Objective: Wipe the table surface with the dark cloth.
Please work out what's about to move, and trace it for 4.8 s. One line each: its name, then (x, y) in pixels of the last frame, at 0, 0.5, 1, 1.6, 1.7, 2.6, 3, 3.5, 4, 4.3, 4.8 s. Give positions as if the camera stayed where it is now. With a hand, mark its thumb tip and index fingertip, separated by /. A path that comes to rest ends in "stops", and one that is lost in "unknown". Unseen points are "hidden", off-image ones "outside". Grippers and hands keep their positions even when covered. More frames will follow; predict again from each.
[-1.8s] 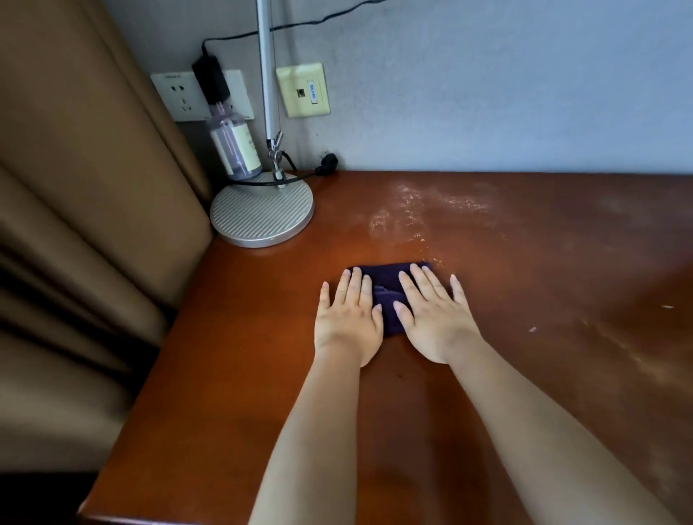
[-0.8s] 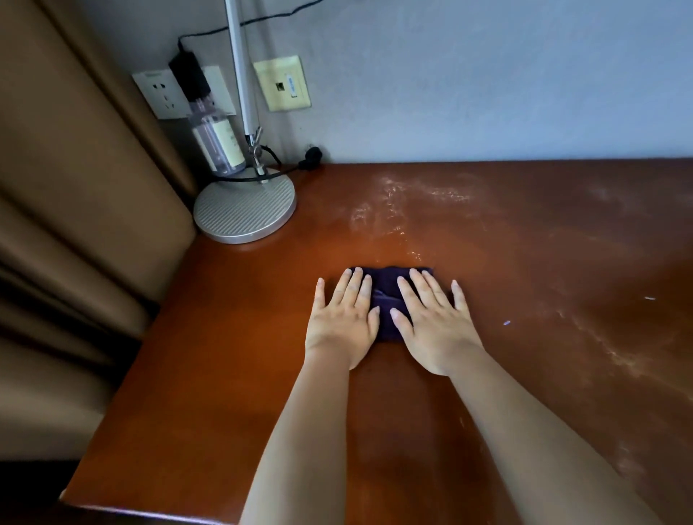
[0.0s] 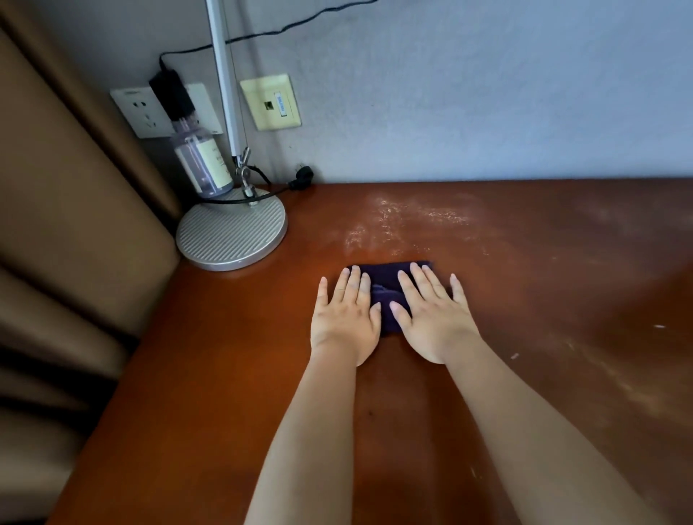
dark purple cloth: (387, 297) (382, 311) (364, 259) (362, 271) (358, 282) (348, 235) (340, 261) (331, 278) (336, 223) (337, 215) (332, 269)
left hand: (376, 297)/(364, 266) (370, 309)/(356, 276) (354, 256)/(344, 230) (348, 270)/(338, 244) (346, 280)/(335, 254) (336, 230)/(328, 208) (328, 259)/(317, 235) (322, 274)/(308, 247) (327, 218)/(317, 195) (327, 211)/(318, 190) (322, 265)/(308, 239)
right hand: (395, 297)/(402, 265) (388, 310)/(394, 275) (371, 257)/(378, 231) (367, 270)/(374, 242) (364, 280)/(371, 250) (353, 232)/(361, 209) (346, 260)/(354, 233) (337, 276)/(343, 246) (340, 220)/(347, 199) (341, 213)/(349, 194) (337, 267)/(345, 239)

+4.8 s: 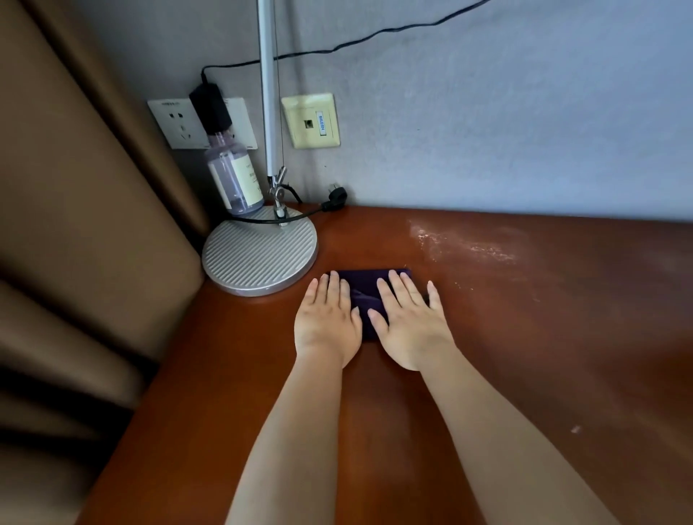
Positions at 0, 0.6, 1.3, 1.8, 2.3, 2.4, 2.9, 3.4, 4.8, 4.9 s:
dark purple cloth: (366, 304) (368, 272) (379, 228) (388, 278) (392, 251) (393, 240) (404, 228) (431, 271) (459, 278) (468, 292)
left hand: (356, 300)/(341, 269) (359, 267)/(347, 238) (370, 223)/(360, 200) (380, 272)/(366, 244) (384, 248)/(371, 222) (386, 235)/(373, 211) (395, 223)/(384, 201) (422, 266)/(408, 240) (450, 273)/(434, 246) (458, 289)/(440, 259)
right hand: (372, 304)/(381, 271) (373, 271)/(379, 243) (385, 226)/(393, 206) (395, 277)/(402, 249) (399, 249)/(403, 224) (400, 238)/(404, 215) (411, 226)/(419, 205) (440, 270)/(446, 243) (471, 277)/(476, 248) (479, 292)/(482, 261)

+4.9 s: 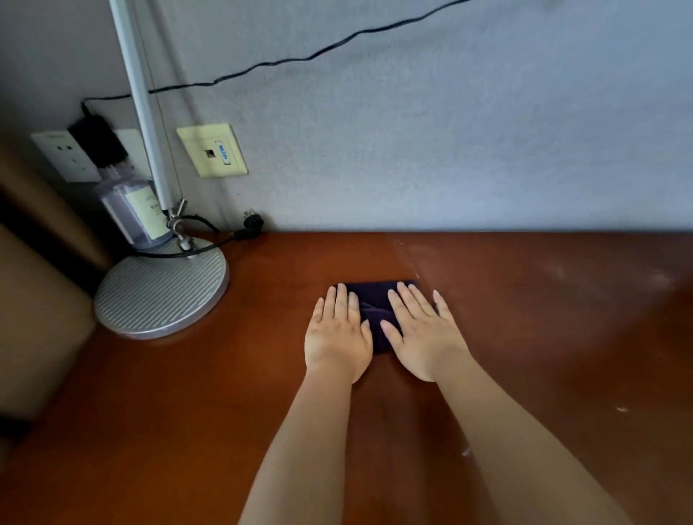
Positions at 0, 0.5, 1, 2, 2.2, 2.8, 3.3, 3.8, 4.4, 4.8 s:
dark purple cloth: (376, 316) (371, 291) (373, 250) (402, 292) (398, 269) (408, 259) (422, 310) (413, 267) (422, 271) (428, 326)
left hand: (364, 314)/(349, 284) (363, 294)/(347, 266) (365, 246)/(353, 224) (393, 290)/(377, 262) (389, 267)/(375, 242) (398, 256)/(385, 233) (413, 307)/(395, 277) (404, 265)/(390, 241) (411, 267)/(398, 243) (418, 323)/(400, 292)
right hand: (384, 315)/(389, 283) (382, 289)/(377, 260) (379, 245)/(383, 225) (412, 287)/(413, 263) (407, 266)/(408, 241) (418, 257)/(423, 234) (432, 308)/(435, 277) (422, 264)/(423, 239) (431, 270)/(437, 245) (438, 325)/(442, 291)

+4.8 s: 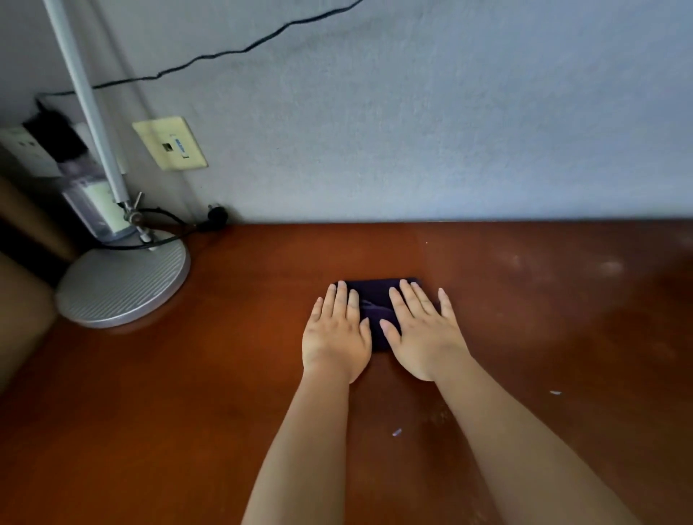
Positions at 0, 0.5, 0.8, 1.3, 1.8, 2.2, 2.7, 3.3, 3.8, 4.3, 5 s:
dark purple cloth: (376, 314) (358, 299) (347, 256) (341, 257) (350, 353) (352, 350) (352, 272) (355, 276) (357, 311) (343, 258) (381, 245)
left hand: (365, 312)/(351, 281) (346, 295)/(336, 265) (337, 251)/(329, 228) (330, 254)/(322, 232) (337, 353)/(320, 316) (341, 346)/(327, 310) (340, 269)/(332, 244) (343, 273)/(334, 249) (345, 307)/(334, 277) (335, 254)/(328, 231) (370, 242)/(361, 220)
right hand: (383, 313)/(392, 280) (364, 296)/(373, 265) (353, 253)/(364, 230) (347, 255)/(358, 232) (353, 352)/(366, 311) (361, 352)/(366, 305) (358, 269)/(365, 242) (363, 274)/(371, 248) (366, 308)/(370, 276) (345, 255)/(352, 233) (388, 244)/(395, 221)

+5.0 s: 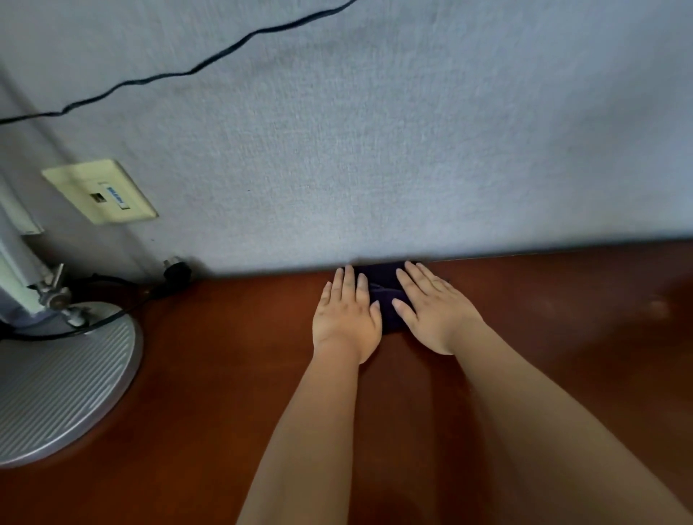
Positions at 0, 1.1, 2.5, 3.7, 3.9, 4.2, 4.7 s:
dark purple cloth: (387, 297) (392, 308) (391, 313) (431, 491) outside (428, 476) outside
left hand: (373, 295)/(358, 266) (380, 306)/(367, 274) (379, 310)/(365, 278) (418, 501)/(387, 435) outside/(392, 459) (413, 481)/(386, 418) outside/(381, 473)
right hand: (396, 296)/(399, 264) (401, 307)/(406, 273) (401, 310)/(405, 277) (449, 498)/(446, 423) outside/(458, 453) (443, 480)/(441, 411) outside/(446, 460)

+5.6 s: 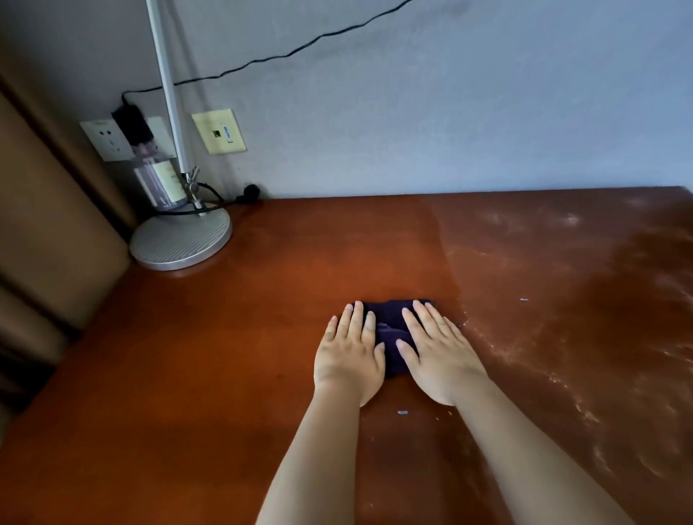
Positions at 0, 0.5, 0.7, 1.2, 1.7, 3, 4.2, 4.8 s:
dark purple cloth: (391, 338) (383, 321) (377, 343) (374, 372) (361, 328) (313, 428) (360, 458) (375, 411)
left hand: (380, 336)/(369, 303) (372, 321)/(361, 293) (364, 346)/(353, 312) (363, 371)/(352, 330) (351, 331)/(341, 299) (297, 434)/(286, 385) (344, 466)/(333, 407) (362, 418)/(351, 369)
right hand: (400, 334)/(406, 300) (391, 318)/(398, 287) (385, 343)/(393, 307) (383, 373)/(392, 331) (368, 325)/(374, 292) (324, 433)/(334, 380) unknown

